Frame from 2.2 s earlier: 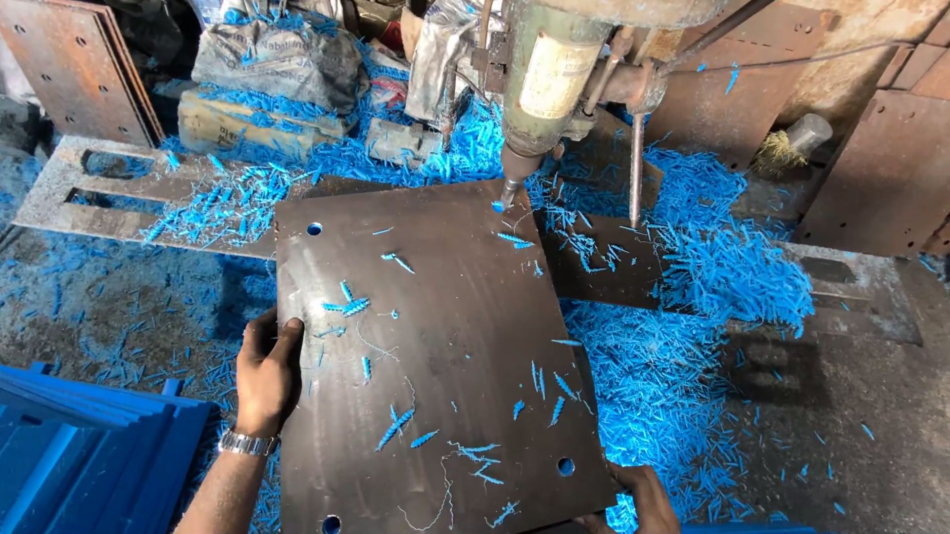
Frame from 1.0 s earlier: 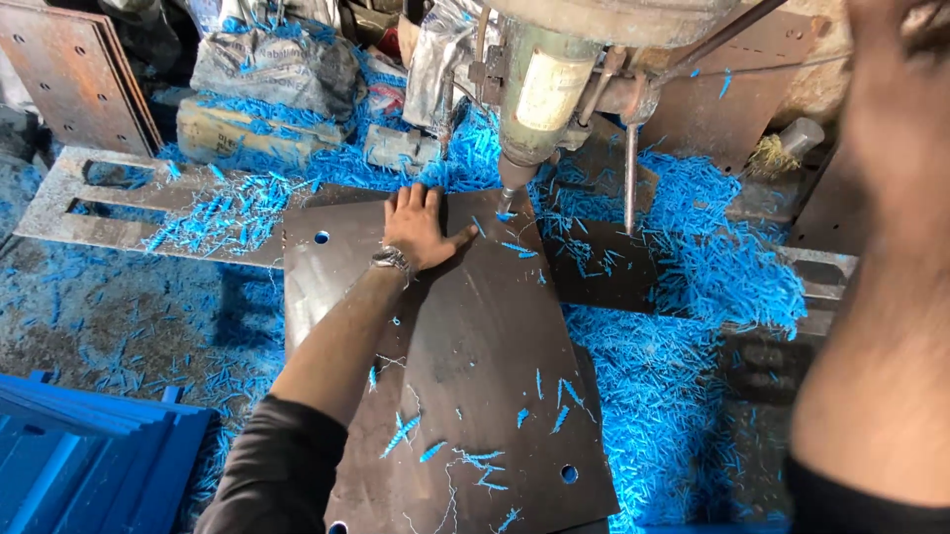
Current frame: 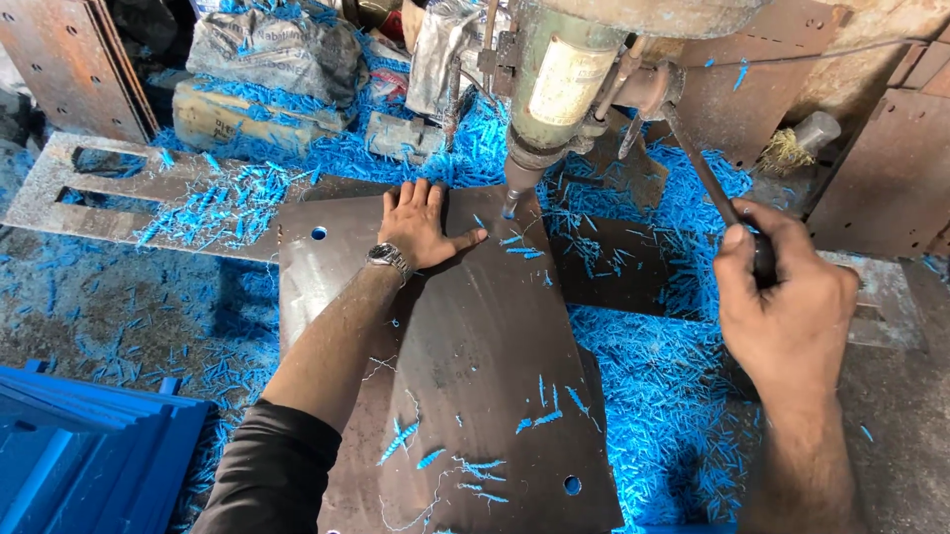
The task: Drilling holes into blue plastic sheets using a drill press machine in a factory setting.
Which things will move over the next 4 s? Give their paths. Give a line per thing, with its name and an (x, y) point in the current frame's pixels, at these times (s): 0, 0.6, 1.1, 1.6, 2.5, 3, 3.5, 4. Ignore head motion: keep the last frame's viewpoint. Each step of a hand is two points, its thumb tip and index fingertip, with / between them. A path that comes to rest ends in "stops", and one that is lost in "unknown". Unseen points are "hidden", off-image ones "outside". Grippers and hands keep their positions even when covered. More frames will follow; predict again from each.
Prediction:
drill press feed lever: (710, 184) (696, 181) (684, 190) (677, 190) (668, 187) (664, 190) (660, 191) (654, 190)
right hand: (736, 237)/(749, 209) (719, 246)/(729, 218) (694, 262)/(701, 238) (683, 267)/(691, 246) (667, 265)/(670, 249) (659, 269)/(664, 256) (647, 271)/(653, 256) (641, 269)/(645, 261)

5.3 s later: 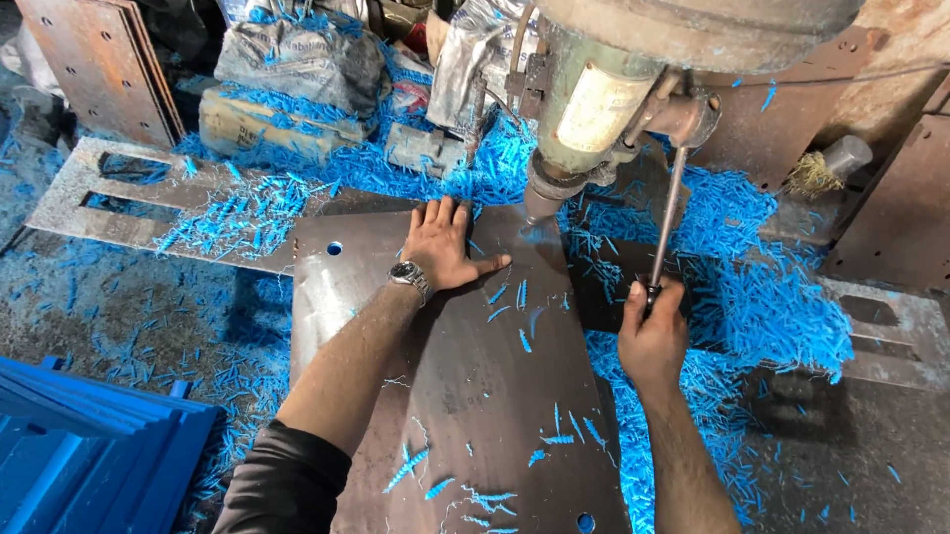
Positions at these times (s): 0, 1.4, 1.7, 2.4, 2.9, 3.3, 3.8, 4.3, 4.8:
drill press feed lever: (668, 220) (660, 202) (656, 199) (656, 180) (652, 175) (653, 168) (647, 160) hidden hidden
right hand: (633, 292)/(649, 282) (620, 253)/(636, 249) (619, 240)/(640, 239) (615, 214)/(649, 211) (619, 194)/(654, 190) (622, 189)/(660, 179) (621, 189)/(657, 163) (647, 159)/(647, 154) (624, 157)/(623, 150)

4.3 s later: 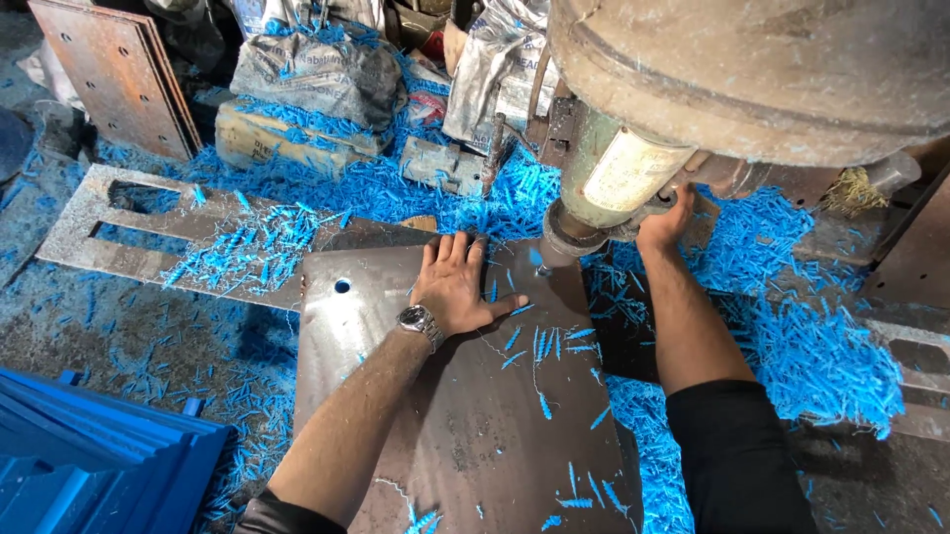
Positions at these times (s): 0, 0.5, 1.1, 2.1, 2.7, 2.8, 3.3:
brown metal template plate: (469, 430) (466, 432) (468, 432) (464, 425) (445, 421) (448, 436) (497, 513)
drill press feed lever: hidden hidden (767, 289) (945, 249) stops
left hand: (520, 305)/(478, 242) (521, 305)/(478, 240) (518, 299)/(470, 239) (363, 275)/(340, 247) (250, 393)/(199, 387) (245, 429)/(191, 430) outside
right hand: (677, 176)/(678, 170) (652, 177)/(651, 169) (819, 389)/(811, 402) outside (658, 412)/(630, 448) (631, 422)/(633, 444) (681, 477)/(690, 483)

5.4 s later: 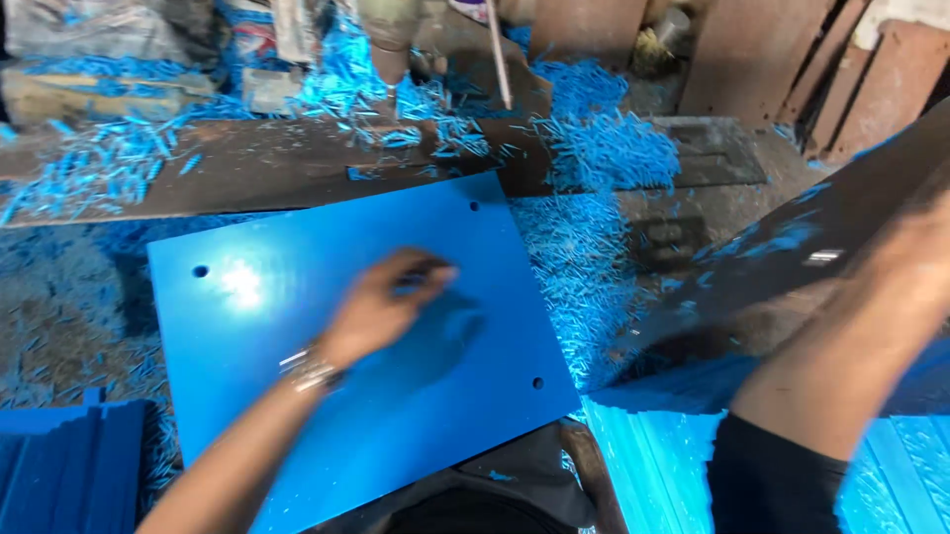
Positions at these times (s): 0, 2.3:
blue plastic sheet: (364, 341) outside
left hand: (442, 273)/(445, 270) outside

